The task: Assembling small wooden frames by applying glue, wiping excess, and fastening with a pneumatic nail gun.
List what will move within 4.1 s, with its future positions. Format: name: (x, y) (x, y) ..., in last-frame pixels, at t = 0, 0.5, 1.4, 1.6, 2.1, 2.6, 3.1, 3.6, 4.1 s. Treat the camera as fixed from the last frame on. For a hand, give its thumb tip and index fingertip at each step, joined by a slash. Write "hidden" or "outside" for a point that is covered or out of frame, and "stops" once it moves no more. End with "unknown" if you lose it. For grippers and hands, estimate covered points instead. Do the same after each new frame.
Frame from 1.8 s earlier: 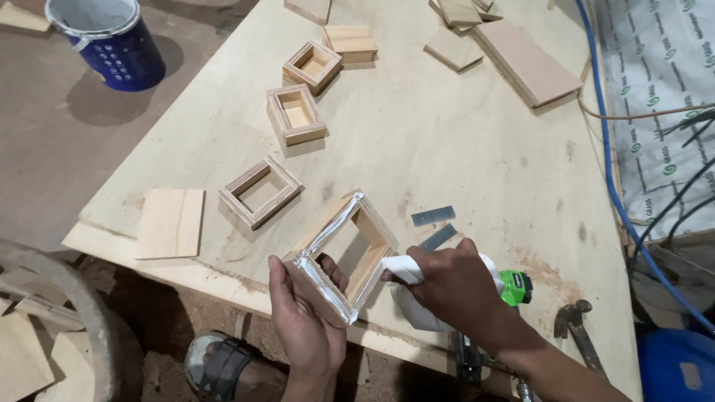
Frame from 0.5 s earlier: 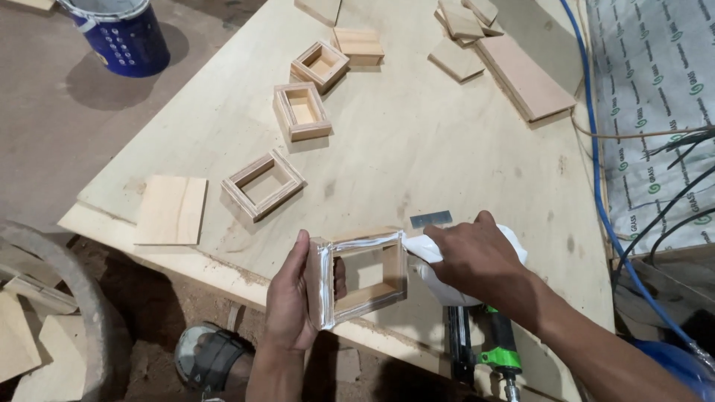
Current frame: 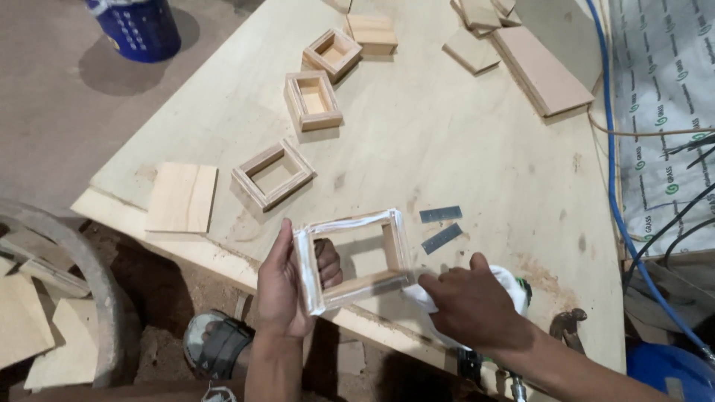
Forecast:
rectangular plywood frame: (353, 260) (372, 267) (353, 262) (351, 259) (359, 239) (349, 235) (349, 235) (337, 217) (361, 250)
white glue bag: (475, 296) (495, 252) (473, 262) (476, 261) (534, 244) (524, 256) stops
small plywood panel: (182, 198) (182, 198) (182, 198) (182, 198) (182, 198) (184, 190) (275, 221) (405, 241) (380, 238)
left hand: (288, 220)/(313, 252) (313, 224)/(346, 258) (293, 223)/(326, 248) (293, 220)/(313, 247) (328, 191)/(325, 221) (220, 176)/(146, 160) (214, 210)/(265, 185) (388, 287)/(348, 209) (329, 256)/(360, 213)
right hand: (441, 304)/(428, 289) (447, 254)/(445, 256) (435, 263)/(428, 264) (434, 269)/(433, 259) (515, 228)/(540, 237) unknown

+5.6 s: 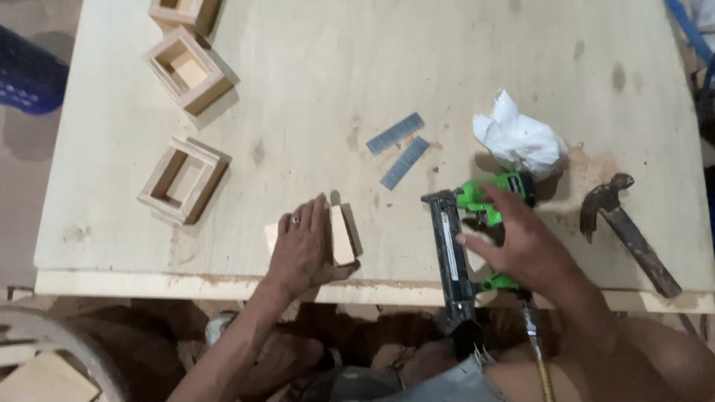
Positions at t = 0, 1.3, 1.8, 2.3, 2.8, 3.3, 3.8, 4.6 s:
rectangular plywood frame: (342, 237) hidden hidden hidden hidden hidden hidden (312, 276)
small plywood panel: (313, 236) (311, 238) (309, 243) (303, 243) (304, 246) (303, 248) (301, 247) (310, 267)
green pneumatic nail gun: (483, 232) (484, 234) (381, 235) (354, 238) (365, 260) (370, 273) (351, 261) (474, 235)
left hand: (357, 274)/(323, 201) (352, 269)/(328, 214) (348, 268)/(328, 214) (345, 267)/(327, 214) (345, 268)/(326, 214) (344, 270)/(327, 214) (343, 270)/(325, 214) (262, 244)/(276, 196)
right hand: (459, 246)/(480, 188) (489, 217)/(486, 236) (386, 258)/(402, 256) (366, 260)/(381, 261) (379, 281)/(396, 282) (383, 296)/(405, 293) (367, 282)/(383, 279) (473, 243)/(482, 235)

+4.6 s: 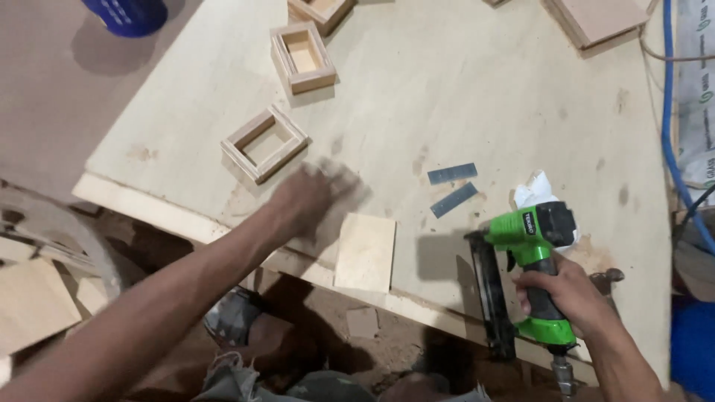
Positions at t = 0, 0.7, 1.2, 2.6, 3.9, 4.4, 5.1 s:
rectangular plywood frame: (365, 261) (387, 229) (384, 229) hidden (371, 220) stops
small plywood panel: (365, 252) (372, 216) stops
green pneumatic nail gun: (527, 266) (496, 276) (502, 265) (440, 256) (448, 238) (441, 226) (423, 255)
left hand: (329, 219)/(359, 181) (363, 252)/(393, 214) (367, 247)/(397, 212) (362, 249)/(395, 215) (362, 203)/(351, 206) stops
right hand: (515, 276)/(523, 272) (508, 274)/(496, 278) (489, 288)/(495, 281) (439, 282)/(448, 295) (438, 266)/(451, 272) (438, 255)/(448, 261) (421, 281)/(432, 282)

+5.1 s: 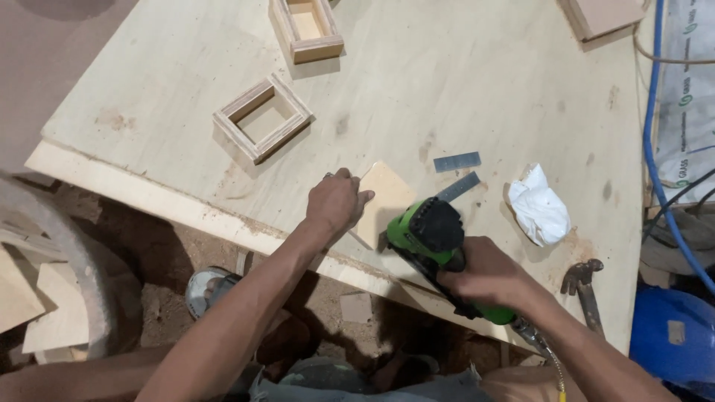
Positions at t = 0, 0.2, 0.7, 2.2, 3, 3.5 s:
rectangular plywood frame: (378, 212) (380, 212) (394, 218) (408, 208) (405, 208) (402, 210)
small plywood panel: (379, 205) (381, 205) (392, 210) (408, 200) stops
green pneumatic nail gun: (438, 251) (448, 244) (539, 251) (497, 224) (481, 231) (462, 243)
left hand: (369, 194)/(354, 194) (369, 194)/(354, 183) (348, 209)/(394, 161) (391, 246)/(369, 190) stops
right hand: (437, 279)/(445, 278) (446, 272)/(455, 279) (528, 271)/(530, 276) (489, 246)/(499, 258) (473, 256)/(484, 274) (453, 268)/(468, 288)

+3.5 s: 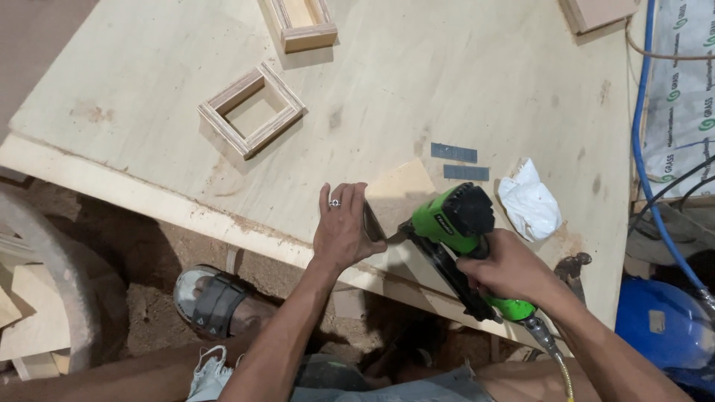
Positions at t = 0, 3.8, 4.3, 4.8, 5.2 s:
rectangular plywood frame: (398, 207) (361, 41) stops
white glue bag: (528, 202) hidden (539, 175) (523, 185) (521, 197)
green pneumatic nail gun: (460, 242) hidden (533, 290) stops
left hand: (387, 247)/(364, 187) outside unknown

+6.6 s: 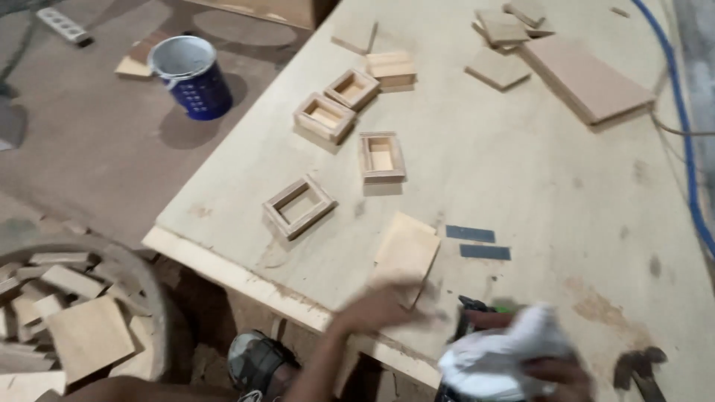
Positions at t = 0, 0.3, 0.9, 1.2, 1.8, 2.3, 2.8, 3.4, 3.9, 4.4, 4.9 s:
white glue bag: (503, 357) (548, 329) (504, 353) (506, 352) (474, 372) (452, 366) (460, 367) (458, 349) (475, 318) (496, 318) (488, 379)
rectangular plywood frame: (298, 207) (295, 205) (346, 304) (367, 357) (362, 328) (362, 325) (358, 336) (361, 345) (358, 355) (341, 335) (368, 303)
left hand: (417, 309)/(422, 293) (307, 245)/(257, 206) (302, 266)/(351, 233) (334, 330)/(357, 312) (326, 269)/(390, 257) (334, 263)/(376, 265) (329, 269)/(369, 273) (336, 274)/(386, 281) (331, 281)/(385, 292) (306, 307)/(357, 286) (395, 349)/(340, 240)
right hand: (526, 322)/(518, 293) (577, 335)/(544, 292) (494, 370)/(497, 330) (506, 354)/(506, 328) outside/(451, 363) (424, 385)/(413, 366) (446, 388)/(429, 365) outside/(438, 363) (455, 367)/(454, 323) (467, 318)/(489, 286) (451, 374)/(466, 357)

